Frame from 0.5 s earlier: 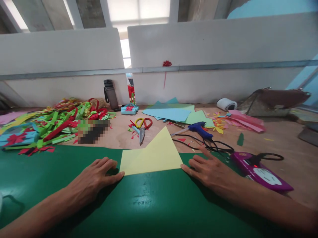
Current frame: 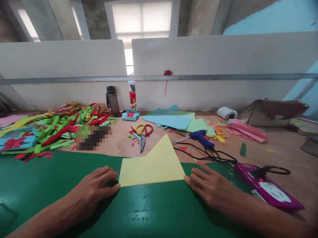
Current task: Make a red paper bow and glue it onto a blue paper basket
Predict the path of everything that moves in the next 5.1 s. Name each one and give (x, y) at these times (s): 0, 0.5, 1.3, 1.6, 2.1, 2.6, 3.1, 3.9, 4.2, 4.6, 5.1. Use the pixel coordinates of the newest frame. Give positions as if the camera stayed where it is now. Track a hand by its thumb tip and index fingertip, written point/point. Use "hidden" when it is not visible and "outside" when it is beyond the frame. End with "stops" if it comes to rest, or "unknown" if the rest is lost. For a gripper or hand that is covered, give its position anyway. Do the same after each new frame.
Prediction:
large yellow paper sheet: (157, 165) (157, 159) (157, 159) (157, 159) (157, 159) (160, 162) (157, 164) (156, 168) (157, 169) (157, 171) (154, 176)
thin gold and silver knife: (177, 132) (177, 132) (177, 132) (177, 132) (177, 132) (202, 158) (202, 161) (205, 164) (205, 163) (209, 164) (206, 183)
left hand: (109, 187)/(119, 191) (165, 213)/(176, 175) (166, 208)/(177, 182) (165, 209)/(178, 183) (164, 207)/(177, 182) (158, 194)/(172, 181) (160, 162)/(156, 154) (164, 176)/(158, 158) (163, 171)/(157, 160) (163, 161)/(163, 159) (159, 164)/(160, 160)
right hand: (192, 184)/(186, 183) (198, 185)/(180, 178) (183, 150)/(183, 148) (172, 138)/(173, 133) (181, 137)/(182, 135) (212, 163)/(224, 176) (211, 163)/(222, 174) (215, 167)/(227, 176) (213, 164)/(225, 175) (219, 163)/(227, 174) (216, 179)/(219, 191)

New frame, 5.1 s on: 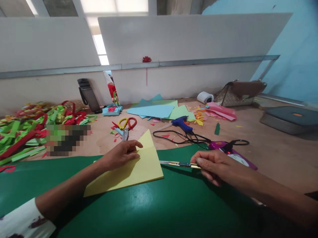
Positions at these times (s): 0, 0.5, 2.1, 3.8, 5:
thin gold and silver knife: (183, 165) (183, 172) (178, 175) (174, 177) (174, 167)
left hand: (140, 155)/(142, 150) (143, 154)/(146, 156) (150, 159)/(153, 163) (149, 158)/(152, 160) (149, 153)/(159, 154)
right hand: (190, 159)/(195, 169) (192, 176)/(182, 164) (197, 178)/(183, 174) (188, 181)/(178, 176) (188, 167)/(177, 165)

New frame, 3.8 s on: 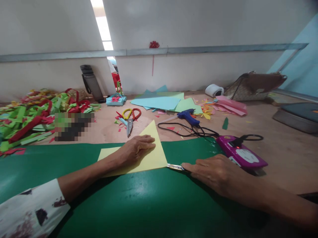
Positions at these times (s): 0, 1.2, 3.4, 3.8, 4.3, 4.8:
thin gold and silver knife: (181, 169) (181, 159) (180, 160) (178, 160) (173, 160) (167, 162)
left hand: (155, 148)/(158, 151) (155, 144)/(165, 145) (150, 152)/(161, 147) stops
right hand: (195, 173)/(185, 168) (196, 159)/(183, 157) (191, 162)/(182, 159) (188, 162)/(179, 158) (184, 163)/(175, 160) (177, 165)/(170, 161)

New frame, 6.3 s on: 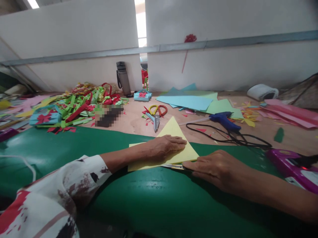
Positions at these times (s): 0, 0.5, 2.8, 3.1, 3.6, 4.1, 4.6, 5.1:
large yellow paper sheet: (166, 148) (166, 148) (166, 151) (165, 150) (168, 150) (168, 153) (175, 149) (174, 149)
yellow paper strip: hidden hidden hidden hidden (173, 136) (184, 127) (189, 120) (189, 134)
thin gold and silver knife: (183, 169) (173, 170) hidden (244, 120) stops
left hand: (182, 153)/(187, 156) (183, 153)/(185, 157) (174, 135)/(180, 134) (166, 145)/(164, 134) (164, 141)/(164, 132) (162, 137)/(160, 121) (175, 165)/(169, 165) (177, 164)/(169, 160)

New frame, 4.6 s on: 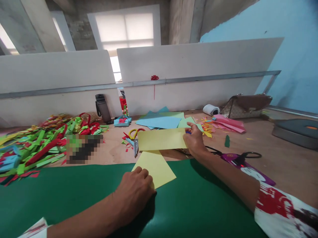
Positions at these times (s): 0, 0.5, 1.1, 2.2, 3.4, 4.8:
large yellow paper sheet: (152, 171) (151, 170) (153, 171) (152, 169) (150, 168) (147, 180)
yellow paper strip: (163, 139) (164, 152) (168, 140) stops
left hand: (153, 188)/(148, 190) (155, 186)/(148, 185) (152, 187)/(148, 191) (162, 195)/(153, 189) (158, 180)/(157, 183) unknown
right hand: (181, 130)/(185, 122) (174, 132)/(173, 129) (173, 171)/(174, 177) (164, 158)/(159, 153) (159, 161)/(154, 153) (176, 165)/(166, 161)

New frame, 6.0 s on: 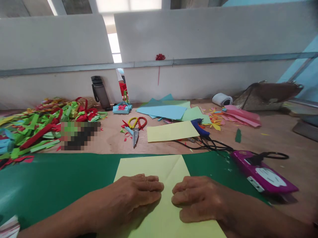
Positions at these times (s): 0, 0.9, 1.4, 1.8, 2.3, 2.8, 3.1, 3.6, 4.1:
large yellow paper sheet: (161, 197) (161, 178) (158, 181) (160, 181) (164, 183) (164, 183) (163, 183) (161, 184) (161, 184)
left hand: (155, 207)/(172, 211) (138, 172)/(138, 173) (133, 171)/(128, 144) (175, 209)/(167, 171) (163, 204)/(165, 173) (165, 209)/(165, 175) (167, 217)/(166, 183) (144, 161)/(146, 164) (143, 160)/(146, 163)
right hand: (192, 222)/(198, 229) (178, 157)/(175, 146) (177, 161)/(167, 149) (177, 162)/(165, 150) (173, 160)/(167, 156) (172, 161)/(175, 166) (173, 162)/(175, 167) stops

